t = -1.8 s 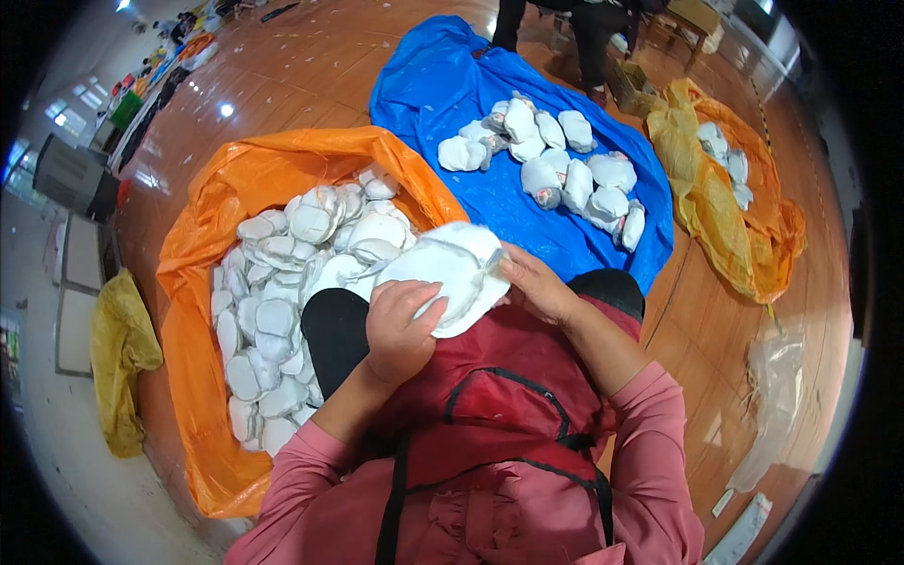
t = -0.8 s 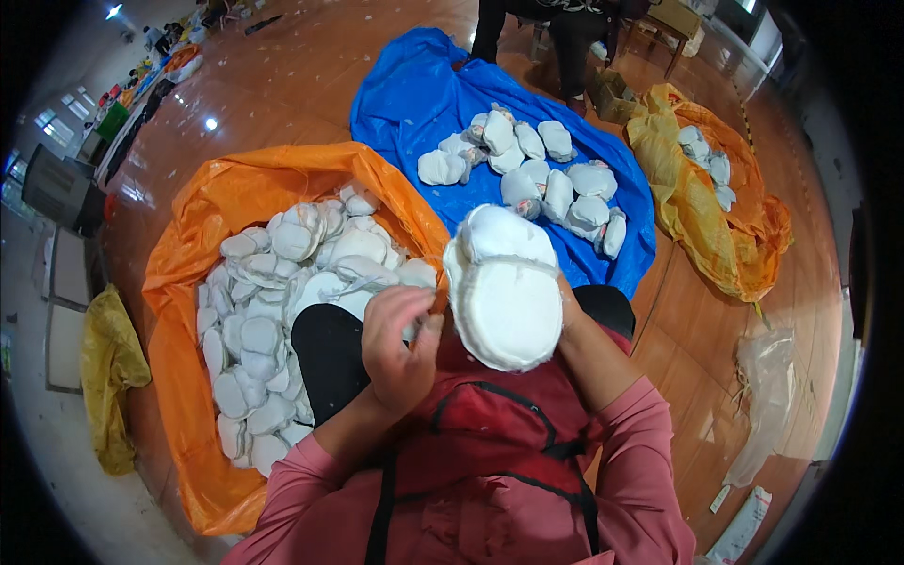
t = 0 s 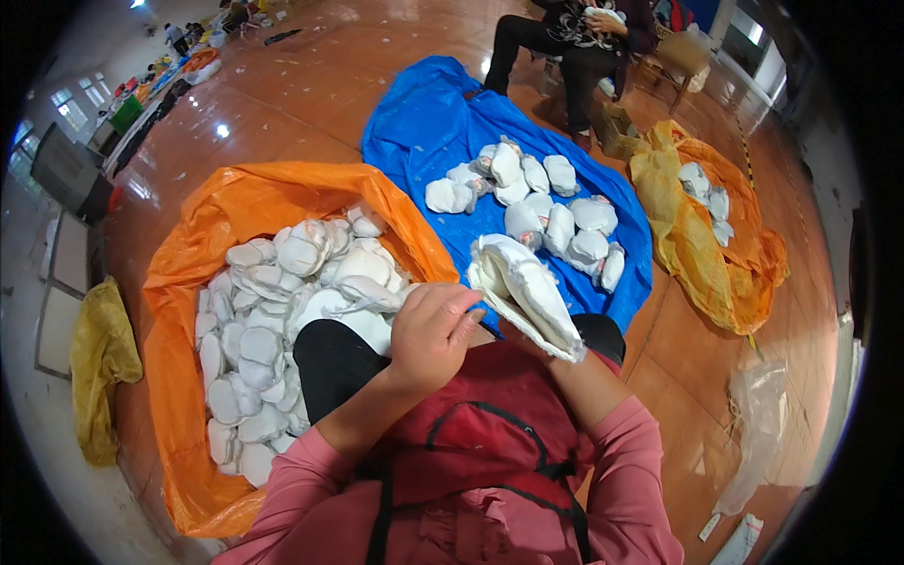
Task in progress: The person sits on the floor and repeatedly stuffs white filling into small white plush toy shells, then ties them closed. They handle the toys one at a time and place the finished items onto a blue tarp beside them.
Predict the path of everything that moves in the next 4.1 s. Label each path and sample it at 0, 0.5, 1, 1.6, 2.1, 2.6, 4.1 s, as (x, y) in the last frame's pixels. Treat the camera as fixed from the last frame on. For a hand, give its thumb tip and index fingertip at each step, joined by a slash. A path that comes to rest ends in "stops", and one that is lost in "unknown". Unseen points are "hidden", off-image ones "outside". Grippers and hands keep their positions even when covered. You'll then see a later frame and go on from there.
white plush toy shell: (523, 294) (511, 317) (493, 336) (484, 348) (474, 348) (446, 383) (444, 411)
left hand: (479, 315)/(481, 297) (458, 356)/(469, 330) (462, 385)/(466, 333) (470, 359)/(470, 320) (449, 327)/(460, 310) (432, 350)/(452, 342) (439, 390)/(448, 384)
right hand: (516, 291)/(497, 266) (497, 286)/(481, 278) (502, 309)/(490, 291) (481, 346)/(466, 324) (476, 353)/(460, 336) (462, 332)/(451, 328) (457, 364)/(446, 367)

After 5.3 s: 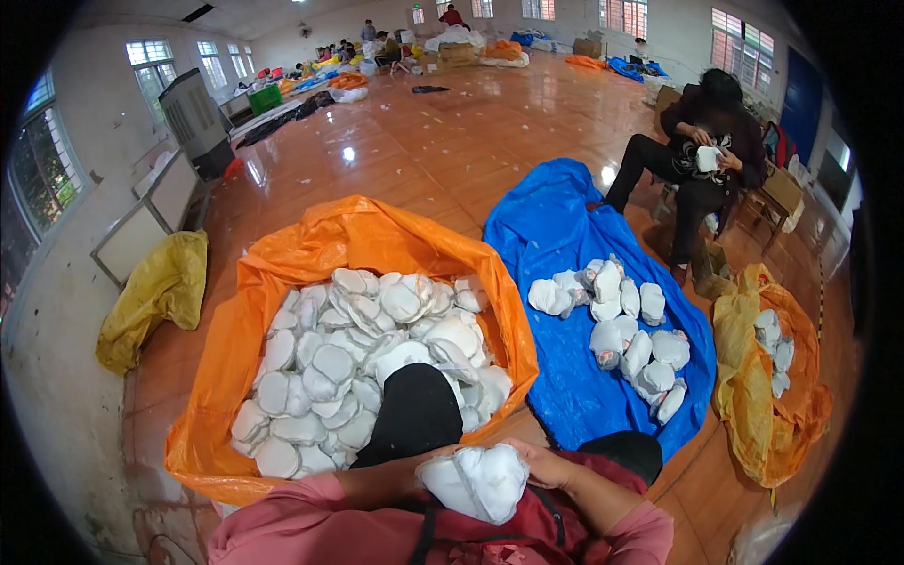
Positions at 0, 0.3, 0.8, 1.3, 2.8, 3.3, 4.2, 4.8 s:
white plush toy shell: (477, 482) (493, 469) (505, 479) (483, 483) (480, 495) (481, 494) (481, 499) (490, 484)
left hand: (464, 460)/(483, 456) (467, 428)/(498, 441) (498, 455)/(519, 450) (486, 476)/(504, 460) (473, 485)/(478, 462) (469, 487)/(479, 469) (460, 502)/(470, 477) (472, 505)/(488, 465)
right hand: (508, 455)/(489, 453) (506, 442)/(501, 428) (521, 434)/(515, 422) (512, 465)/(492, 444) (489, 485)/(487, 472) (493, 477)/(498, 466) (490, 505)/(488, 484) (494, 484)/(501, 467)

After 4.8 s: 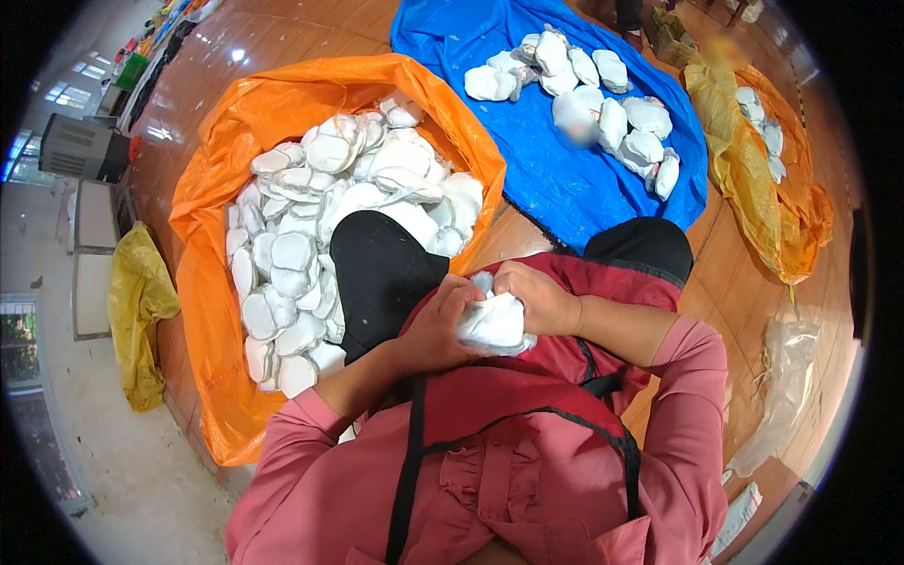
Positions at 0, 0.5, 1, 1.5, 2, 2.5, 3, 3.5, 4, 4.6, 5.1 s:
white plush toy shell: (493, 319) (496, 284) (494, 275) (481, 267) (488, 238) (495, 235) (495, 237) (497, 238) (498, 236) (491, 223) (486, 225)
left hand: (485, 351)/(482, 299) (483, 312)/(479, 257) (486, 293)/(483, 240) (478, 278)/(457, 244) (469, 251)/(461, 227) (473, 246)/(473, 220) (491, 236)/(476, 205) (504, 242)/(491, 219) (500, 232)/(486, 214) (480, 208)/(464, 200) (471, 207)/(458, 198)
right hand: (499, 317)/(498, 296) (508, 299)/(501, 257) (502, 273)/(506, 240) (513, 269)/(498, 232) (489, 263)/(491, 205) (491, 252)/(500, 202) (489, 253)/(504, 206) (495, 245)/(511, 216) (495, 238)/(507, 210) (486, 243)/(493, 195) (483, 245)/(490, 205)

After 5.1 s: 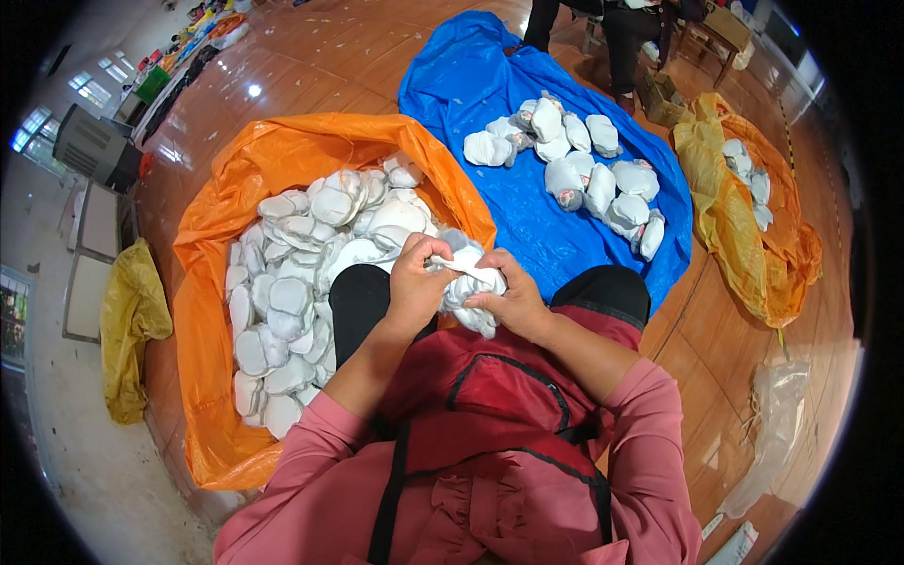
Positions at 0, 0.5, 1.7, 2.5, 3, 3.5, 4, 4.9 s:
white plush toy shell: (472, 287) (480, 283) (502, 279) (471, 282) (489, 288) (467, 287) (452, 294) (469, 285)
left hand: (459, 270)/(447, 261) (468, 273)/(464, 261) (502, 305)/(475, 252) (461, 267)/(446, 244) (494, 291)/(458, 250) (464, 267)/(451, 251) (447, 286)/(445, 261) (478, 317)/(472, 267)
right hand: (468, 305)/(477, 269) (475, 279)/(495, 257) (505, 263)/(516, 250) (483, 282)/(493, 263) (487, 280)/(487, 267) (489, 299)/(483, 287) (494, 271)/(488, 270) (500, 268)/(494, 284)

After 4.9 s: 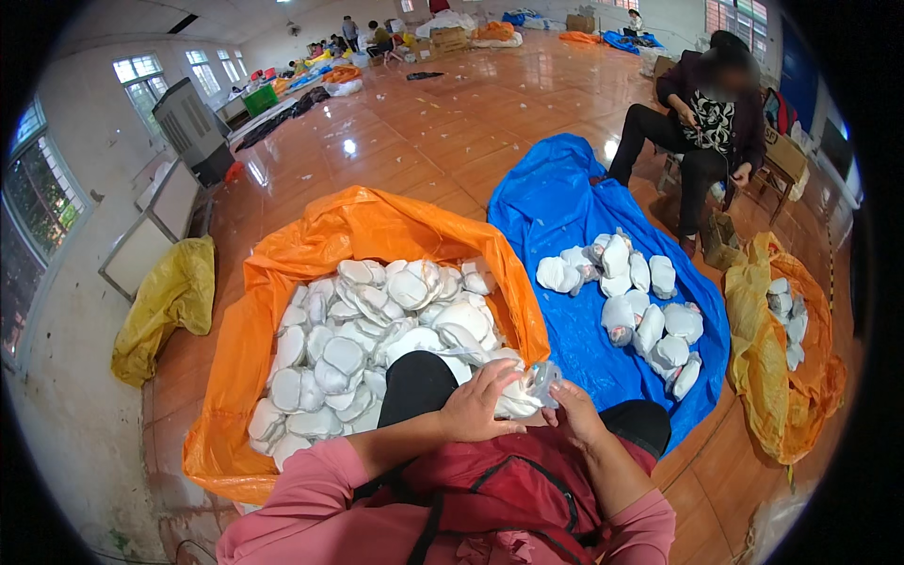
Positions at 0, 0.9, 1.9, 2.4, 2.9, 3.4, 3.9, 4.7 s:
white plush toy shell: (521, 394) (520, 427) (518, 417) (524, 391) (524, 411) (517, 428) (509, 431) (509, 434)
left hand: (521, 422)/(531, 379) (532, 435)/(528, 376) (531, 425)/(523, 380) (511, 402)/(518, 372) (511, 418)/(524, 394) (505, 435)/(516, 413) (494, 446)/(507, 423) (498, 441)/(509, 419)
right hand: (551, 385)/(541, 397) (551, 414)/(534, 420) (554, 402)/(554, 417) (545, 388)/(547, 377) (512, 425)/(528, 398) (505, 439)/(520, 413) (505, 444)/(509, 431) (513, 436)/(522, 425)

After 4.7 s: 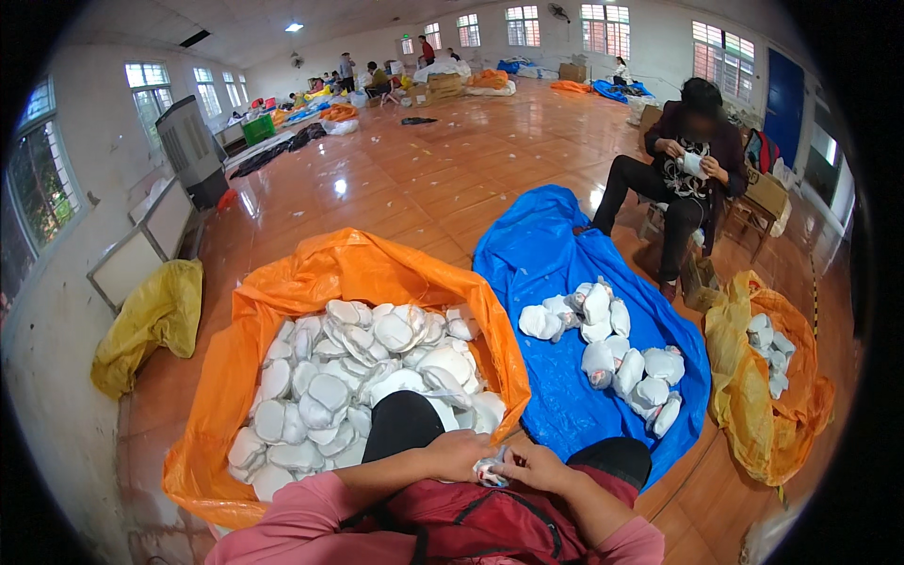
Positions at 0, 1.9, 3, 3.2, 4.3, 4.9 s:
left hand: (481, 478)/(492, 457) (484, 490)/(505, 464) (483, 490)/(504, 462) (483, 490)/(502, 463) (504, 464)/(502, 415) (508, 480)/(514, 450)
right hand: (496, 473)/(504, 463) (502, 469)/(508, 463) (502, 470)/(507, 463) (502, 470)/(507, 463) (503, 445)/(504, 430) (515, 426)/(512, 423)

